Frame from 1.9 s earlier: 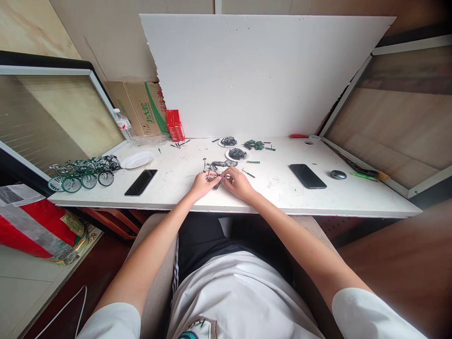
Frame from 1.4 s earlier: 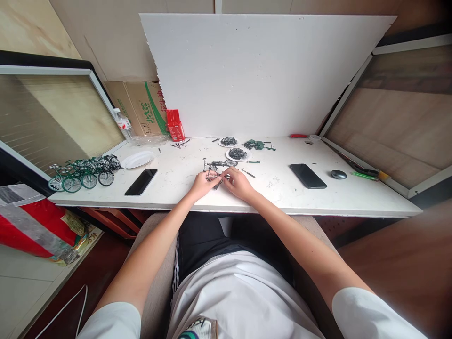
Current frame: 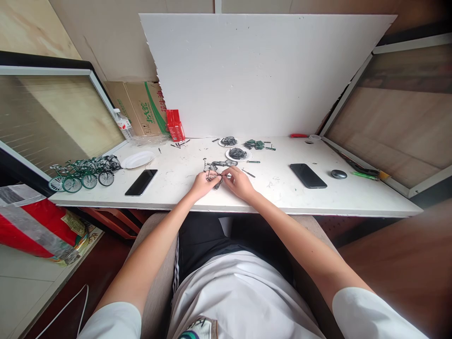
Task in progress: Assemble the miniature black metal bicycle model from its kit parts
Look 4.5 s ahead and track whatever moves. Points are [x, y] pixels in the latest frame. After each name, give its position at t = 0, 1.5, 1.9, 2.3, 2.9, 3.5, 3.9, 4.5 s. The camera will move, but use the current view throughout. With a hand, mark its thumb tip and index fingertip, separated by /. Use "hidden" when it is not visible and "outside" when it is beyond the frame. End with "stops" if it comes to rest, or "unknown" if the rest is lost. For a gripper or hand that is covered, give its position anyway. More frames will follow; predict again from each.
partly assembled black miniature bicycle: [213, 173] [213, 173] [213, 172] [205, 169] [201, 168] stops
left hand: [222, 177]/[219, 176] [220, 179]/[218, 177] [221, 176]/[218, 177] [212, 169]/[210, 171] [206, 165]/[206, 169] stops
right hand: [224, 177]/[222, 177] [224, 178]/[222, 179] [223, 179]/[222, 176] [236, 173]/[230, 164] [230, 176]/[231, 158] [218, 186]/[221, 169] [221, 182]/[221, 172] [216, 170]/[214, 171]

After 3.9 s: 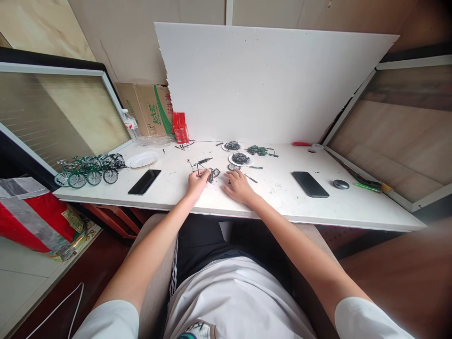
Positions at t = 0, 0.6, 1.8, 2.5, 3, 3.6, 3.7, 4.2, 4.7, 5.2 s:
partly assembled black miniature bicycle: [206, 170] [204, 171] [205, 171] [212, 174] stops
left hand: [212, 169]/[211, 173] [212, 168]/[212, 172] [213, 169]/[212, 173] [219, 173]/[218, 177] [219, 175]/[217, 180] [218, 173]/[216, 180] [218, 173]/[216, 180] [219, 175]/[214, 181] [219, 175]/[216, 180] [217, 174]/[217, 179]
right hand: [223, 186]/[224, 175] [219, 173]/[217, 175] [229, 168]/[224, 171] [222, 172]/[221, 174] [221, 172]/[220, 174] [218, 173]/[219, 177] stops

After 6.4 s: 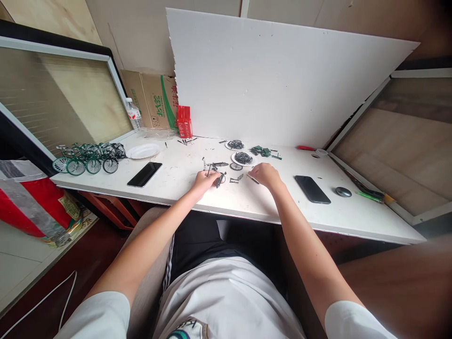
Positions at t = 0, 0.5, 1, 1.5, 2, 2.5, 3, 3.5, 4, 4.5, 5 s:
small thin screwdriver: [253, 179] [251, 169] [227, 172] [226, 171] [228, 171] [226, 173] stops
right hand: [249, 173]/[253, 176] [254, 169]/[254, 172] [230, 171]/[226, 173] [228, 168]/[225, 170] [230, 170]/[227, 171] [228, 172]/[225, 173] stops

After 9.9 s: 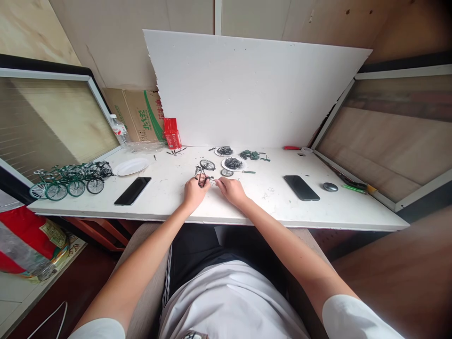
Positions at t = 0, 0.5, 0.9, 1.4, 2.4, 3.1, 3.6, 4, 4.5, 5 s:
right hand: [216, 181]/[219, 187] [216, 182]/[217, 187] [216, 177]/[214, 189] [215, 179]/[215, 185] [216, 179]/[213, 190] [223, 176]/[221, 180] [223, 180]/[221, 181] [224, 183]/[222, 181] [216, 184]/[214, 177] [216, 182]/[214, 179]

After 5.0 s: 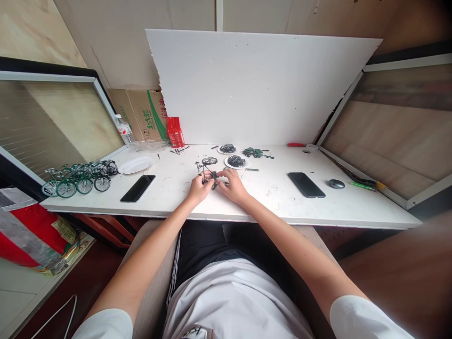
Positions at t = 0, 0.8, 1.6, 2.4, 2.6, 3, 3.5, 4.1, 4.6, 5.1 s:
partly assembled black miniature bicycle: [209, 174] [215, 173] [216, 172] [217, 157] [219, 156] [222, 152] [220, 154] stops
left hand: [213, 180]/[213, 173] [214, 186]/[217, 172] [216, 176]/[215, 172] [218, 161]/[218, 159] [219, 159]/[220, 157] [219, 153]/[222, 151] [216, 154]/[218, 154] [212, 154]/[214, 154] [219, 158]/[218, 157] [218, 158]/[219, 156]
right hand: [219, 180]/[217, 176] [218, 178]/[221, 184] [223, 171]/[224, 182] [225, 156]/[224, 166] [227, 154]/[223, 164] [228, 150]/[225, 160] [227, 155]/[227, 164] stops

